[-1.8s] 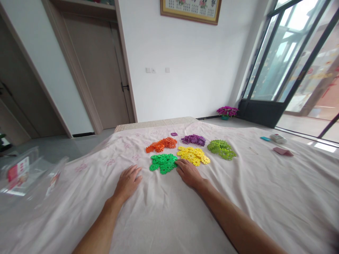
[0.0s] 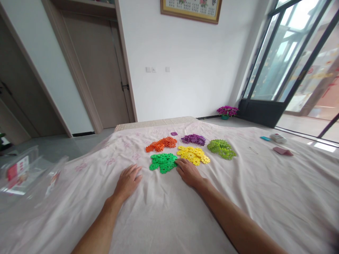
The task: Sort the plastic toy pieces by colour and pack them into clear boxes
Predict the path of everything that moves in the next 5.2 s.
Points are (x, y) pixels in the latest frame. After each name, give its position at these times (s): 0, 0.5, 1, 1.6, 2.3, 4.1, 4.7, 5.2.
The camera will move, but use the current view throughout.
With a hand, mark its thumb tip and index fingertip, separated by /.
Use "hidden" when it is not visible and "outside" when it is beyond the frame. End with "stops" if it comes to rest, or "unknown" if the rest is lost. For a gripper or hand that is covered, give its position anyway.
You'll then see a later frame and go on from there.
clear plastic box: (21, 174) (21, 174) (21, 174) (21, 174) (21, 174) (21, 162) (146, 166) (160, 180)
clear box lid with red and white label: (18, 171) (18, 171) (18, 171) (18, 171) (18, 171) (17, 156) (143, 164) (157, 172)
right hand: (178, 168)/(174, 162) (178, 168)/(174, 162) (178, 168)/(174, 162) (178, 167)/(174, 163) (178, 167)/(174, 163) (178, 166)/(174, 162) (179, 166)/(174, 161) (171, 174)/(164, 163)

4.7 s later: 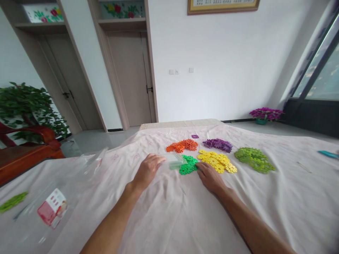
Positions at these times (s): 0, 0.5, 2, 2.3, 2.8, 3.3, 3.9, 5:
clear plastic box: (167, 164) (179, 180) (156, 164) (159, 165) (159, 164) (162, 169) (161, 166) (157, 167)
clear box lid with red and white label: (165, 163) (177, 173) hidden (215, 163) stops
left hand: (161, 163)/(166, 158) (172, 182)/(178, 176) (158, 172)/(152, 166) (160, 174)/(153, 166) (159, 173)/(157, 170) (164, 175)/(159, 164) (154, 171)/(157, 169) (150, 164)/(144, 156)
right hand: (200, 170)/(194, 165) (191, 176)/(185, 165) unknown

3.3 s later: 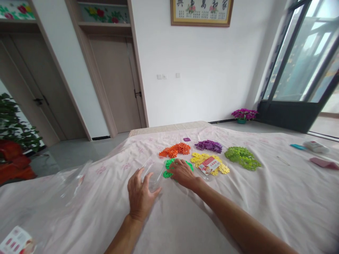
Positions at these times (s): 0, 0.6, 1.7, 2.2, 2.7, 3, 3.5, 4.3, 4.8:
bunch of green plastic snowflake pieces: hidden hidden hidden hidden (180, 164) (179, 164) (157, 176) hidden hidden
left hand: (158, 185)/(153, 173) (148, 182)/(151, 179) (142, 175)/(135, 166) (144, 179)/(141, 166) (145, 179)/(145, 168) (147, 178)/(147, 168) stops
right hand: (171, 177)/(169, 174) (180, 159)/(178, 160) (177, 170)/(175, 159) (177, 170)/(173, 163) (179, 163)/(178, 164) (178, 162)/(175, 162) (170, 169)/(164, 164) (176, 175)/(177, 168) (176, 174)/(176, 169)

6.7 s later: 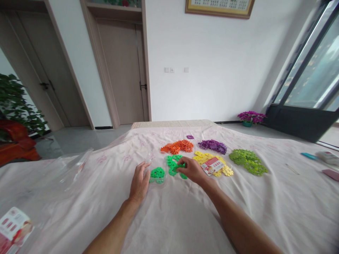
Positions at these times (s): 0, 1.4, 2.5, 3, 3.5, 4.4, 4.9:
bunch of green plastic snowflake pieces: hidden (187, 168) (167, 164) (159, 166) hidden hidden hidden
bunch of green plastic snowflake pieces: hidden hidden hidden hidden (188, 162) (186, 157) (159, 167)
right hand: (178, 170)/(178, 167) (188, 175)/(186, 165) (168, 165)/(168, 159) (190, 162)/(188, 155) (188, 165)/(186, 156) (187, 155)/(188, 159) (173, 158)/(170, 155)

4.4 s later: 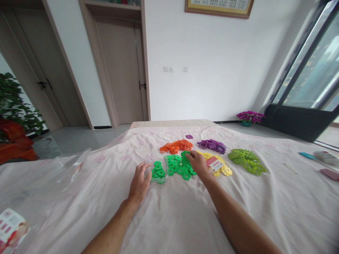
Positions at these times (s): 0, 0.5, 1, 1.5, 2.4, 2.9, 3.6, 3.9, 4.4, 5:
clear plastic box: (158, 172) (158, 173) (157, 173) (155, 172) (156, 172) (152, 171) stops
bunch of green plastic snowflake pieces: (185, 157) (158, 167) hidden hidden hidden hidden hidden hidden hidden hidden
bunch of green plastic snowflake pieces: hidden hidden hidden hidden hidden hidden (166, 156) (171, 153) (153, 162) hidden
left hand: (150, 171)/(151, 165) (150, 171)/(152, 165) (148, 170)/(150, 164) (145, 170)/(147, 162) (147, 170)/(149, 163) (141, 170)/(142, 160) (140, 169)/(139, 159) (140, 169)/(139, 159) (142, 168)/(139, 159) (144, 167)/(140, 160)
right hand: (186, 154)/(187, 158) (172, 158)/(169, 155) (169, 175)/(169, 161) (172, 169)/(172, 168) (169, 163)/(163, 156) (175, 163)/(173, 156) (167, 159)/(167, 159) (174, 153)/(172, 153) (172, 157)/(169, 155) (210, 187)/(204, 184)

